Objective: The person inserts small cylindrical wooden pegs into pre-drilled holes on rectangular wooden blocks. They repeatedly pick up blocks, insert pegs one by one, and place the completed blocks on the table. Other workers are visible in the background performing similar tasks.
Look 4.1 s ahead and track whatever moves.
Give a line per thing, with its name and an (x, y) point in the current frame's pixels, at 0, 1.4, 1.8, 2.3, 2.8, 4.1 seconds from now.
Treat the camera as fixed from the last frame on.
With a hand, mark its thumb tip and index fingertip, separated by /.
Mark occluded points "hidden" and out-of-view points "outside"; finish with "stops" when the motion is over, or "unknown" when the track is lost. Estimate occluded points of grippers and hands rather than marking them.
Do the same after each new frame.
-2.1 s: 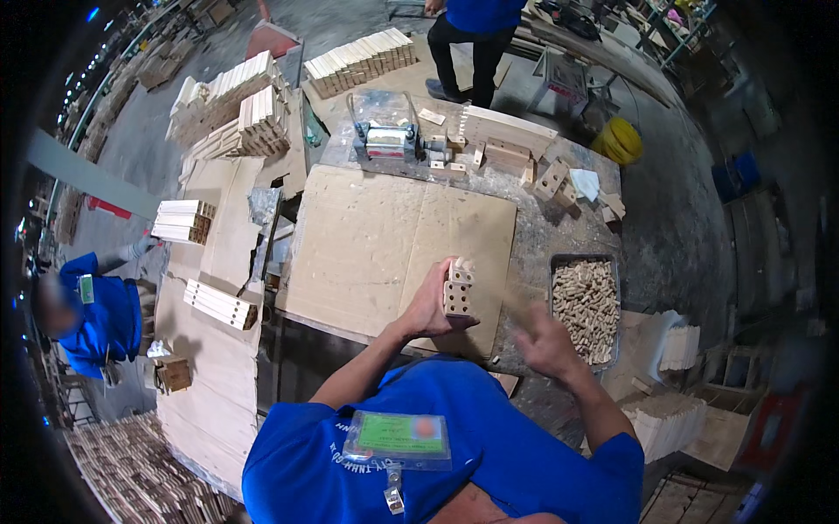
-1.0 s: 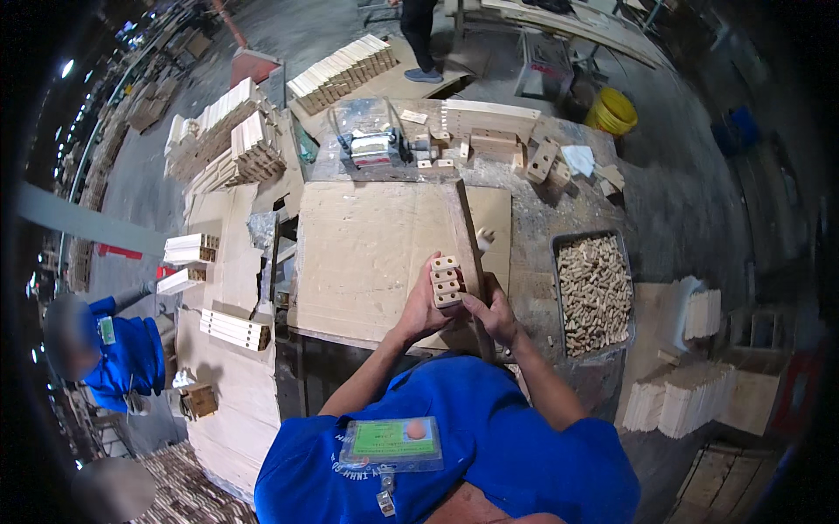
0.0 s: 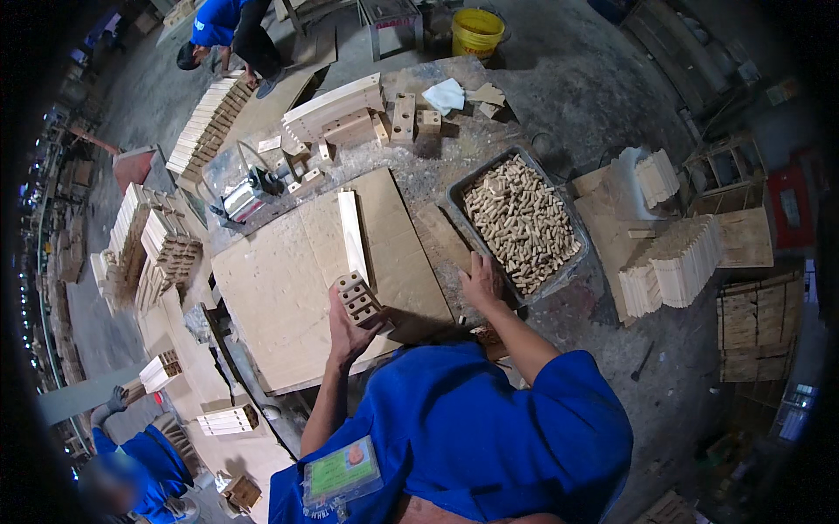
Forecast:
long wooden striking stick: (450, 242) (423, 251) (423, 251) (423, 251) (423, 251) (450, 247)
drilled wooden block: (350, 282) (402, 283) (399, 278) (394, 284) (399, 279) (381, 278)
drilled wooden block: (355, 293) (402, 293) (401, 289) (396, 293) (400, 290) (383, 289)
drilled wooden block: (361, 304) (405, 305) (404, 300) (399, 304) (403, 301) (386, 298)
drilled wooden block: (366, 314) (409, 316) (407, 310) (401, 315) (405, 313) (391, 309)
left hand: (391, 313)/(354, 282) (423, 317)/(399, 278) (423, 309)/(398, 275) (420, 316)/(395, 280) (420, 314)/(397, 275) (415, 310)/(385, 273)
right hand: (460, 271)/(471, 252) (408, 285)/(396, 281) (398, 276)/(396, 268) (501, 230)/(509, 229) (485, 224)/(484, 219) (471, 280)/(482, 254)

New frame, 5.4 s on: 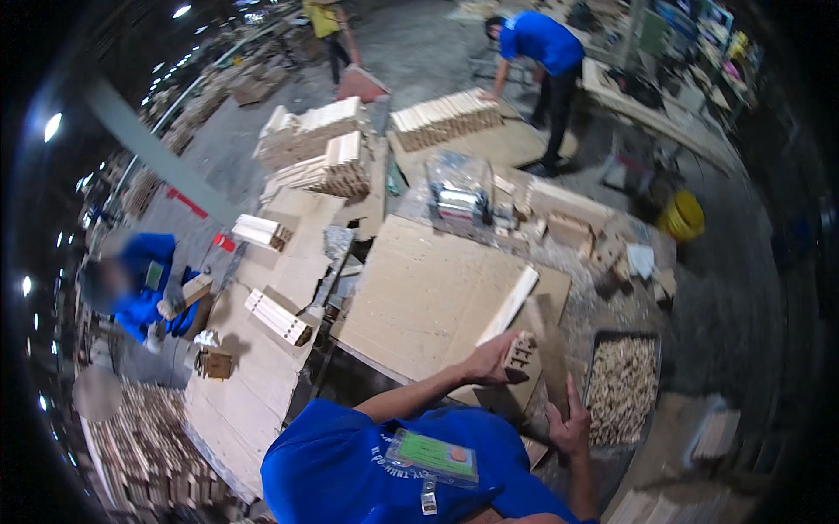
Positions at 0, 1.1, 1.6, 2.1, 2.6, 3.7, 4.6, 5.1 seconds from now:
long wooden striking stick: (551, 356) (524, 338) (525, 343) (572, 356) (570, 381) (558, 389) stops
drilled wooden block: (526, 341) (530, 335) (517, 328) (528, 320) stops
drilled wooden block: (522, 350) (519, 345) (510, 339) (499, 342) (499, 350) (519, 357) (516, 360) (522, 365)
drilled wooden block: (518, 358) (515, 354) (506, 348) (497, 353) (498, 362) (520, 367) (514, 370) (519, 374)
drilled wooden block: (514, 367) (512, 364) (502, 357) (496, 364) (497, 372) (520, 376) (512, 379) (516, 384)
left hand: (525, 378)/(530, 339) (517, 371)/(522, 316) (516, 367)/(505, 305) (512, 372)/(505, 328) (513, 378)/(506, 349) (524, 386)/(522, 354) (523, 387)/(524, 356) (521, 393)/(523, 361)
right hand: (551, 407)/(570, 374) (520, 375)/(525, 353) (506, 374)/(513, 355) (529, 375)/(537, 351) (562, 389)/(580, 375) (608, 377)/(618, 360) (614, 366)/(613, 357) (534, 365)/(534, 358)

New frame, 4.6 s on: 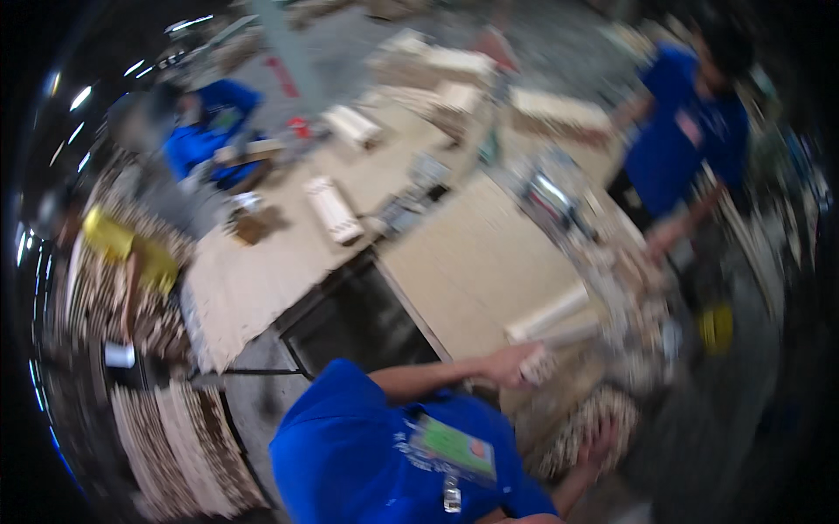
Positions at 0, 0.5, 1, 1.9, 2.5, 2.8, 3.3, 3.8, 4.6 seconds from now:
long wooden striking stick: (570, 405) (570, 405) (570, 405) (570, 405) (570, 405) (570, 405) (570, 405) (580, 403) (600, 372)
drilled wooden block: (537, 368) (539, 375) (537, 378) (541, 372) (540, 374) (540, 374) (537, 366) (542, 358) (541, 352)
small wooden peg: hidden (555, 367) (553, 369) (550, 361) (550, 363) (551, 363) (548, 354) (552, 344) hidden
small wooden peg: hidden hidden hidden (586, 388) (561, 371) (560, 372) (555, 364) (560, 352) hidden
left hand: (535, 388)/(552, 361) (530, 392)/(548, 365) (533, 393)/(546, 368) (535, 389)/(547, 364) (534, 390)/(546, 367) (534, 390)/(546, 368) (534, 385)/(546, 359) (540, 376)/(551, 350) (541, 371)/(552, 345)
right hand: (608, 418)/(611, 409) (561, 372)/(564, 367) (555, 373)/(562, 376) (578, 389)/(583, 383) (566, 376)/(569, 371) (563, 376)/(566, 374) (573, 397)/(588, 390) (534, 427)/(542, 426) (548, 429)/(565, 420)

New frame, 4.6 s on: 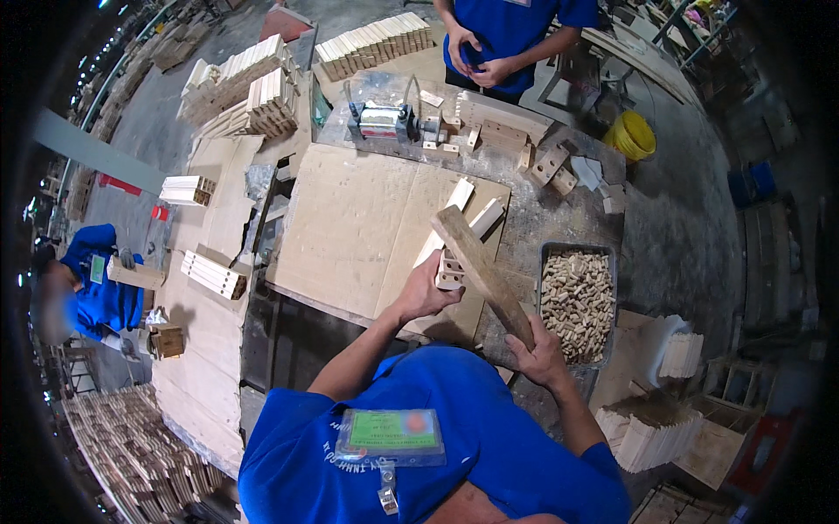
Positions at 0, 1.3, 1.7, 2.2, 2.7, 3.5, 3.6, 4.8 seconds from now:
long wooden striking stick: (485, 278) (535, 311) (564, 298) (567, 280) stops
drilled wooden block: (452, 259) (489, 252) stops
drilled wooden block: (450, 271) (419, 250) (434, 262) (470, 288) (473, 298) (474, 305) (473, 304) (474, 298)
drilled wooden block: (448, 282) (428, 264) (438, 277) (458, 289) (458, 299) (459, 306) (458, 305) (458, 299)
small wooden peg: hidden hidden hidden hidden (496, 298) (472, 298) (471, 297) (470, 290)
left hand: (462, 288)/(456, 257) (445, 267)/(429, 248) (460, 286)/(448, 269) (478, 307)/(472, 278) (480, 313)/(474, 296) (480, 317)/(475, 303) (479, 316)/(476, 302) (478, 311)/(475, 295)
right hand: (511, 336)/(522, 316) (507, 345)/(525, 337) (514, 324)/(526, 317) (565, 305)/(570, 307) (500, 299)/(502, 292) (509, 294)/(509, 289) (519, 290)/(518, 284) (498, 295)/(502, 292)

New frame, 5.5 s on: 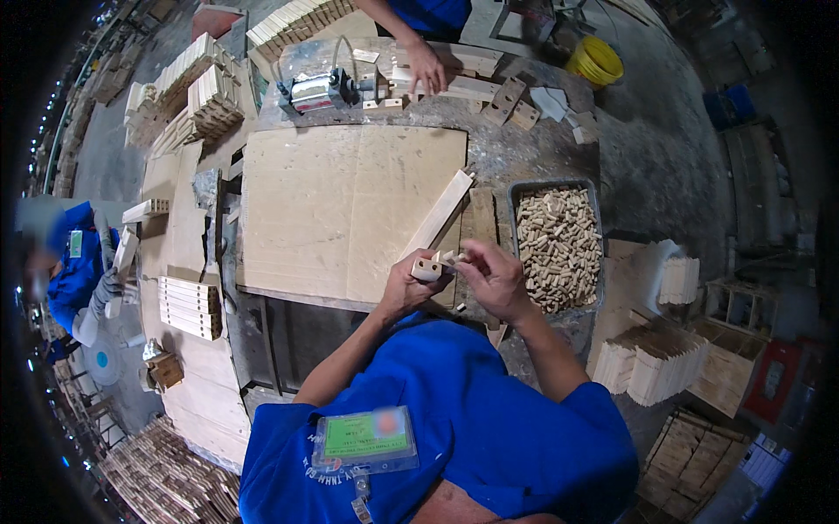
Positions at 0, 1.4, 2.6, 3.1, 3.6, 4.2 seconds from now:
long wooden striking stick: (484, 229) (462, 258) (491, 251) stops
drilled wooden block: (446, 259) (426, 242) (391, 172) stops
drilled wooden block: (426, 269) (415, 253) (401, 253) (430, 266) (432, 263) (433, 258)
small wooden peg: hidden hidden hidden hidden (557, 233) (444, 254)
left hand: (449, 275)/(442, 259) (440, 258)/(430, 244) (423, 256)/(413, 233) (445, 270)/(439, 244) stops
right hand: (466, 262)/(471, 244) (499, 304)/(513, 261) (527, 244)/(542, 233) (547, 230)/(549, 232) (566, 227)/(557, 230) (451, 254)/(448, 250)

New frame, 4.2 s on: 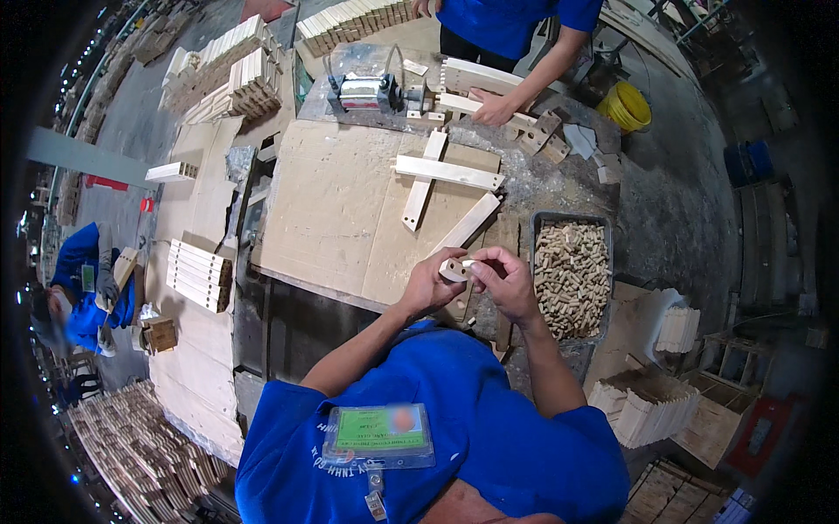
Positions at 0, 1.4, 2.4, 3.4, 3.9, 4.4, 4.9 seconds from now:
long wooden striking stick: (509, 255) (509, 255) (509, 255) (507, 261) (527, 248) (493, 234) (500, 252)
drilled wooden block: (454, 269) (448, 267) (451, 264) (444, 261) (436, 246) (438, 249) (417, 243)
small wooden peg: (468, 263) (445, 261) (453, 259) (443, 254) (434, 237) (436, 239) hidden
small wooden peg: hidden hidden (461, 264) (455, 259) (444, 240) (446, 242) hidden
left hand: (465, 283)/(463, 253) (459, 277)/(456, 254) (464, 276)/(459, 251) (458, 270)/(450, 249) (449, 255)/(440, 240) (453, 255)/(444, 242) (431, 258)/(414, 242)
right hand: (474, 265)/(472, 261) (511, 302)/(511, 298) (468, 266)/(472, 261) (493, 300)/(518, 277) (524, 284)/(536, 268) (517, 299)/(527, 253) (500, 293)/(519, 262)

